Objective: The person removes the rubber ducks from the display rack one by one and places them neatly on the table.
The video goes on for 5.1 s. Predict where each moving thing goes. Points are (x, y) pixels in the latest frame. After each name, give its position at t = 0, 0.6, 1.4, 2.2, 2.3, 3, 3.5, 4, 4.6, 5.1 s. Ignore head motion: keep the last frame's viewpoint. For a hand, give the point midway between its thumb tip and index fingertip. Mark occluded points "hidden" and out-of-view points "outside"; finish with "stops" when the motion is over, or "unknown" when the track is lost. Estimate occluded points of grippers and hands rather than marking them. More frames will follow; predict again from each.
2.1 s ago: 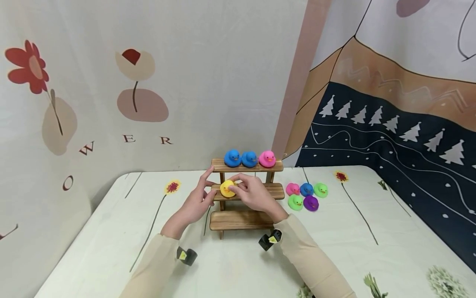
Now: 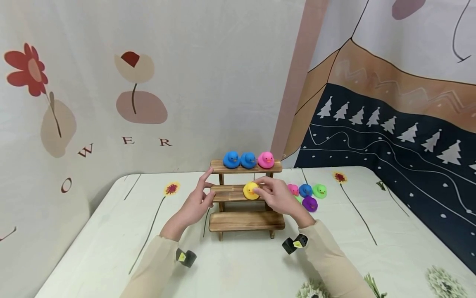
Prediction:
yellow rubber duck: (251, 191) (262, 191) (276, 190) (291, 192) (293, 192) (304, 194) (312, 193) (323, 198) (324, 203) (325, 204)
right hand: (246, 188) (258, 187) (272, 187) (288, 190) (290, 190) (302, 191) (311, 190) (321, 194) (323, 200) (323, 201)

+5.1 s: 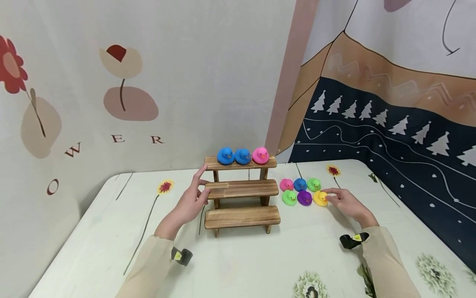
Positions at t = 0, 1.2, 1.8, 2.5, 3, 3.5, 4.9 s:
right hand: (318, 195) (315, 189) (306, 185) (284, 173) (269, 161) (263, 151) (256, 154)

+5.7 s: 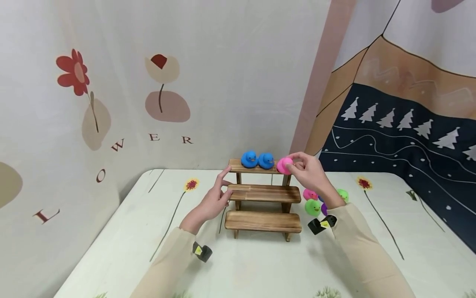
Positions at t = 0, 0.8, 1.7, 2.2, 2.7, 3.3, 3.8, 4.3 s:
pink rubber duck: (285, 166) (288, 170) (294, 180) (304, 187) (315, 195) (322, 206) (321, 217) (321, 223)
right hand: (280, 163) (283, 167) (290, 176) (299, 183) (310, 192) (316, 204) (314, 217) (314, 222)

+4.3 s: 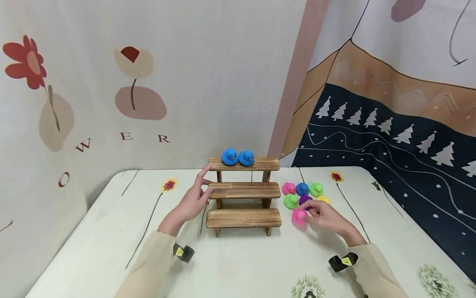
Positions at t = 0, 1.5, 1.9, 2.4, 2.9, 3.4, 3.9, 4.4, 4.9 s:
right hand: (293, 216) (294, 211) (290, 204) (280, 190) (268, 175) (258, 164) (254, 159) (249, 156) (246, 153)

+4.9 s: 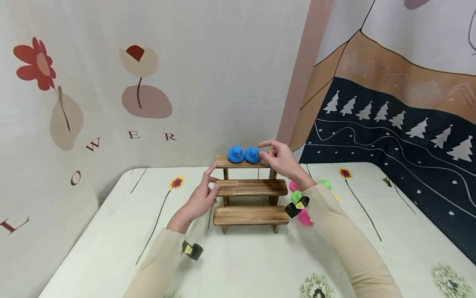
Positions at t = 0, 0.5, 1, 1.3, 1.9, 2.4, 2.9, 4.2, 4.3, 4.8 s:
blue rubber duck: (253, 156) (252, 155) (254, 156) (255, 157) (256, 159) (257, 160) (262, 165) (278, 173) (279, 173) (289, 177)
right hand: (252, 150) (248, 151) (248, 153) (249, 154) (250, 156) (252, 159) (258, 163) (275, 171) (276, 172) (287, 176)

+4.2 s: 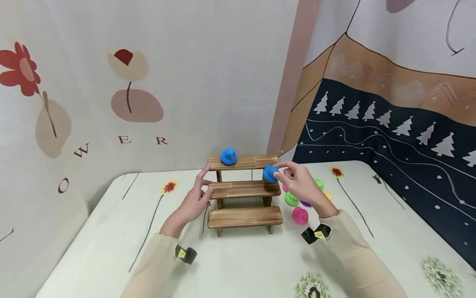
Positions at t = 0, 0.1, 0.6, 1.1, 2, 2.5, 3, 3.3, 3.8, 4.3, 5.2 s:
blue rubber duck: (271, 174) (271, 174) (281, 177) (288, 183) (302, 197) (308, 199) (313, 208) (314, 210) (316, 213) stops
right hand: (268, 172) (269, 172) (279, 176) (286, 181) (298, 192) (304, 196) (308, 204) (308, 207) (310, 213) (311, 211) (294, 187)

